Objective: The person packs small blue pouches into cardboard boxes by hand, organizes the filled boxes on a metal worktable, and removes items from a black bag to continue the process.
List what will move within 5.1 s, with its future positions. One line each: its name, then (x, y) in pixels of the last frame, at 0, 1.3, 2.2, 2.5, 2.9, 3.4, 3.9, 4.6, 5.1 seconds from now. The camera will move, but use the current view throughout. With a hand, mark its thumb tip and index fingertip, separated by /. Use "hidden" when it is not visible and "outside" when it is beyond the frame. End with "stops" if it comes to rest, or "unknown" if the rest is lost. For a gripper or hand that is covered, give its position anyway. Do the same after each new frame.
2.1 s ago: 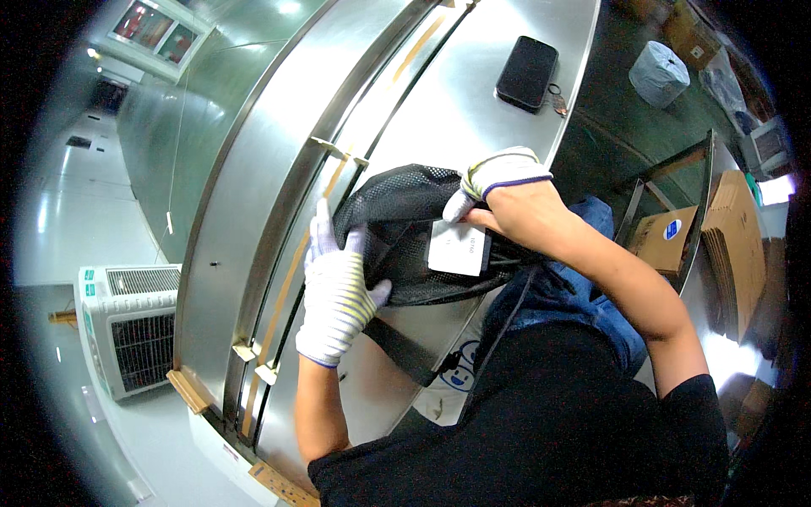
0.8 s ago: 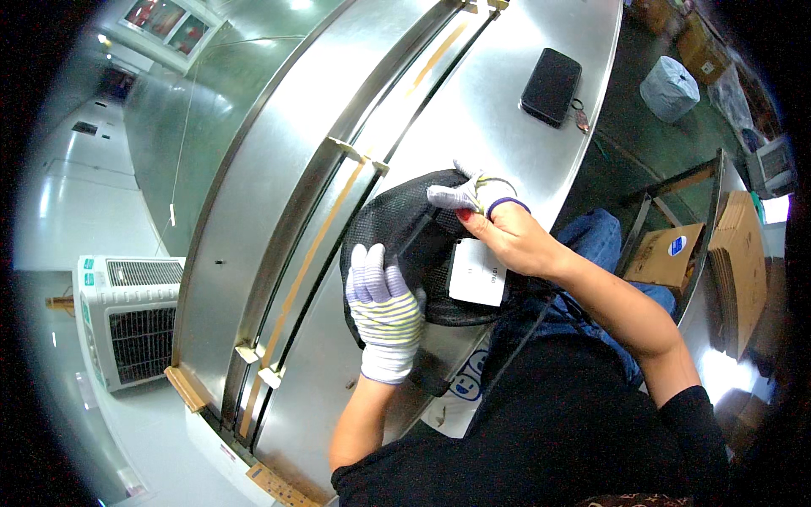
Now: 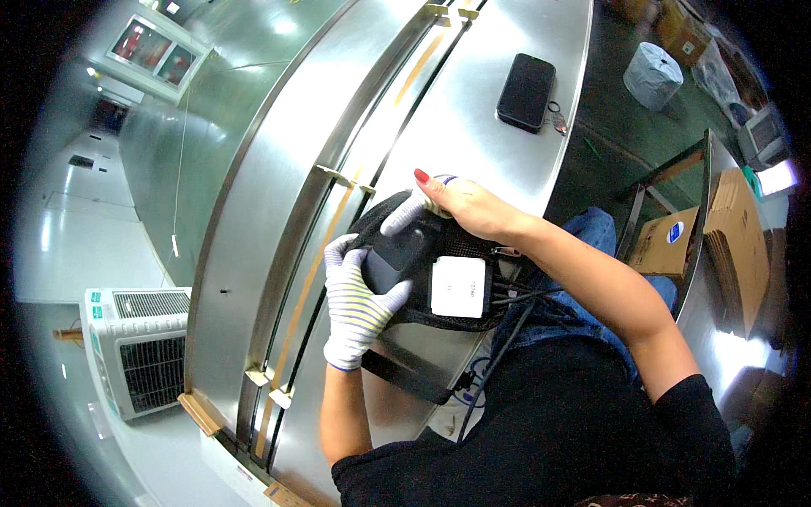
dark gray power bank: (393, 260) (401, 243) (424, 289) (423, 291) (423, 248) (434, 223) hidden hidden hidden
left hand: (401, 285)/(370, 250) (397, 268)/(400, 248) (433, 307)/(391, 269) (416, 297)/(395, 282) (428, 273)/(398, 235) (441, 248)/(409, 210) (558, 180)/(545, 151) (639, 221)/(639, 193) (636, 218)/(637, 190)
right hand: (417, 174)/(418, 213) (399, 249)/(383, 184) (453, 230)/(404, 209) (482, 274)/(441, 215) (446, 261)/(428, 201) (539, 235)/(542, 191) (518, 261)/(512, 238) (585, 266)/(583, 249) (580, 268)/(580, 252)

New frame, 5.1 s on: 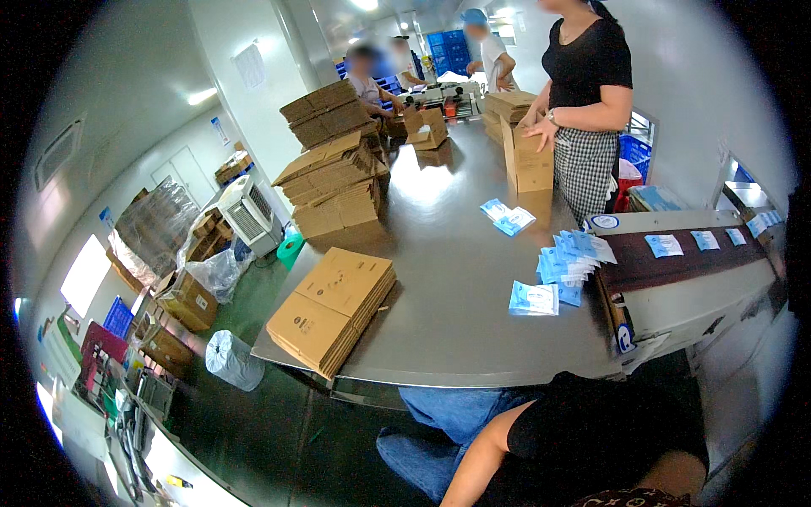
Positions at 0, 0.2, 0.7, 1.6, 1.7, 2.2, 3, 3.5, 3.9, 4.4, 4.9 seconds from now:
right hand: outside outside outside outside outside (391, 339)/(352, 388) (528, 316)/(486, 323) (487, 328)/(468, 321) (448, 333)/(447, 320) (439, 352)/(429, 330) (535, 294)/(537, 276)

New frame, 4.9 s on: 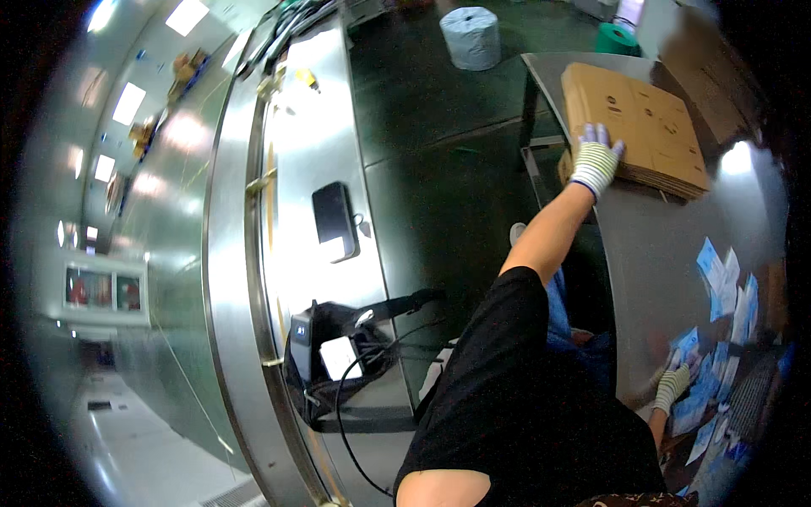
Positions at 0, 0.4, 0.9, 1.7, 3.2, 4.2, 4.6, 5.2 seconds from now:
brown cardboard box: (637, 124) (622, 122) (689, 275) (704, 282) (679, 255) stops
left hand: (616, 154)/(617, 141) (616, 155)/(614, 149) (664, 241)/(666, 226) (679, 221)/(682, 202) (615, 296)/(627, 288) (630, 301)/(632, 282) (629, 304)/(630, 284) (633, 295)/(633, 275)
right hand: (679, 357)/(693, 356) (707, 308)/(722, 301) (750, 313)/(745, 305) (719, 309)/(748, 277) (687, 345)/(716, 329) (699, 439)/(707, 432) (678, 435)/(689, 420) (696, 364)/(698, 363)

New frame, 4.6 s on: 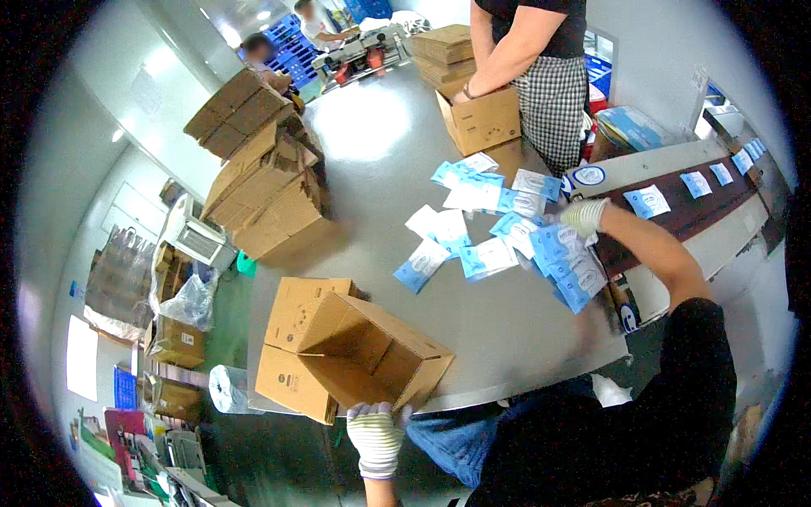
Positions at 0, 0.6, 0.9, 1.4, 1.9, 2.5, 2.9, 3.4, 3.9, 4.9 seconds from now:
brown cardboard box: (371, 355) (373, 358) (371, 361) (371, 359) (371, 351) (374, 352) (374, 337) (389, 350) (393, 348) (394, 339)
bunch of blue and white pouches: hidden hidden (565, 292) (574, 323) (514, 314) (507, 344) (398, 374) (430, 362) stops
bunch of blue and white pouches: hidden hidden hidden hidden hidden (554, 248) (554, 248) (554, 248) (554, 248) (505, 331)
left hand: (408, 407)/(389, 412) (400, 406)/(381, 411) (396, 411)/(377, 409) (394, 407)/(374, 406) (401, 401)/(381, 398) (412, 395)/(394, 397) (447, 406)/(442, 404) (444, 416)/(440, 418) (440, 405)/(430, 412) (446, 408)/(442, 404)
right hand: (576, 238)/(562, 226) (492, 271)/(492, 267) (583, 283)/(568, 265) (598, 314)/(575, 296) (541, 323)/(521, 291) (529, 346)/(503, 318) (427, 373)/(390, 344) (466, 406)/(433, 383) (557, 211)/(553, 195) (518, 344)/(496, 322)

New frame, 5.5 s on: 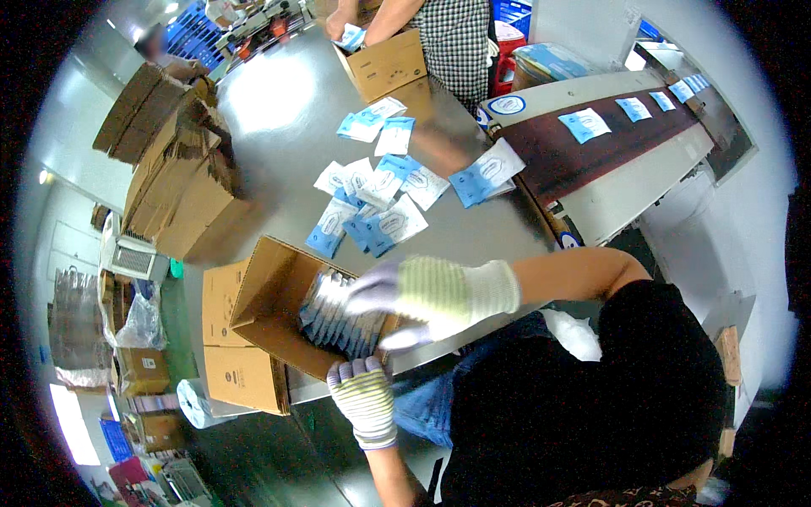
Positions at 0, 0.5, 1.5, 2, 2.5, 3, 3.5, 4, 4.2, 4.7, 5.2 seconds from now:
brown cardboard box: (317, 308) (307, 319) (318, 322) (320, 314) (331, 304) (313, 326) (288, 209) (258, 135) stops
brown cardboard box: (232, 342) (232, 342) (232, 342) (232, 342) (232, 342) (232, 342) (232, 342) (235, 364) (260, 373) (331, 282) (314, 284)
bunch of blue and white pouches: (487, 174) (482, 180) (477, 195) (385, 240) (315, 226) (298, 320) hidden hidden hidden hidden hidden
left hand: (382, 358)/(372, 361) (377, 363)/(374, 369) (381, 366)/(378, 367) (382, 365)/(377, 367) (385, 364)/(384, 362) (365, 396)/(358, 398) (290, 396)/(256, 389) (280, 385)/(268, 381) (276, 397)/(260, 396) (266, 403)/(261, 409) (327, 349)/(321, 343)
right hand: (392, 343)/(352, 308) (487, 198)/(481, 179) (489, 199)/(475, 186) (411, 256)/(401, 236) (355, 266)/(324, 214) (354, 388)/(334, 353) (288, 242)/(275, 222) (371, 270)/(349, 257) (367, 145)/(350, 129) (366, 149)/(344, 132) (354, 181)/(330, 179)

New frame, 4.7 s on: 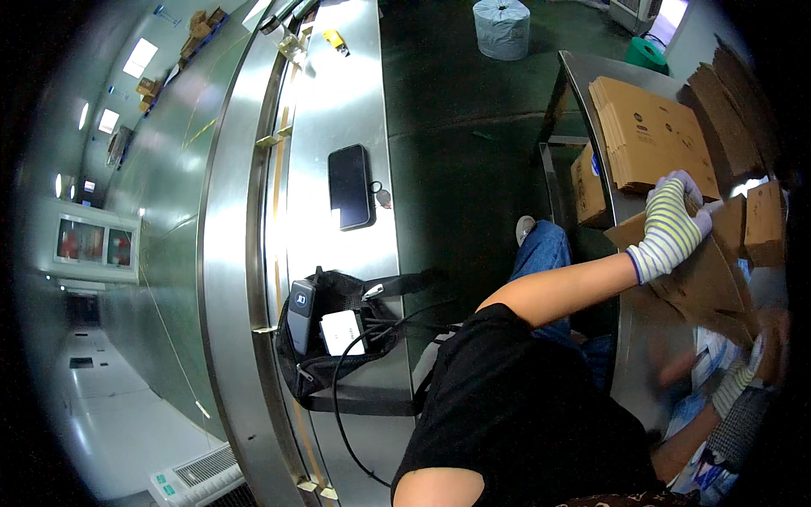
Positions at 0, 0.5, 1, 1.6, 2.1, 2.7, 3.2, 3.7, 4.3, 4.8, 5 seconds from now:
brown cardboard box: (694, 273) (689, 247) (692, 249) (677, 268) (699, 257) (690, 248) (692, 250) stops
bunch of blue and white pouches: hidden hidden hidden hidden (709, 336) (709, 336) (709, 336) (709, 336) (709, 336) (709, 327) (700, 318)
left hand: (701, 215)/(693, 199) (709, 296)/(705, 283) (717, 263)/(702, 252) (624, 265)/(624, 253) (657, 239)/(669, 228) (659, 280)/(666, 263) (661, 284)/(667, 266) (665, 291)/(670, 273) stops
right hand: (745, 337)/(759, 323) (731, 314)/(739, 295) (740, 320)/(748, 301) (692, 309)/(713, 300) (698, 293)/(713, 293) (682, 417)/(685, 417) (662, 399)/(672, 395) (710, 330)/(717, 321) (715, 321)/(720, 311) (698, 339)/(703, 334) (700, 311)/(703, 318)

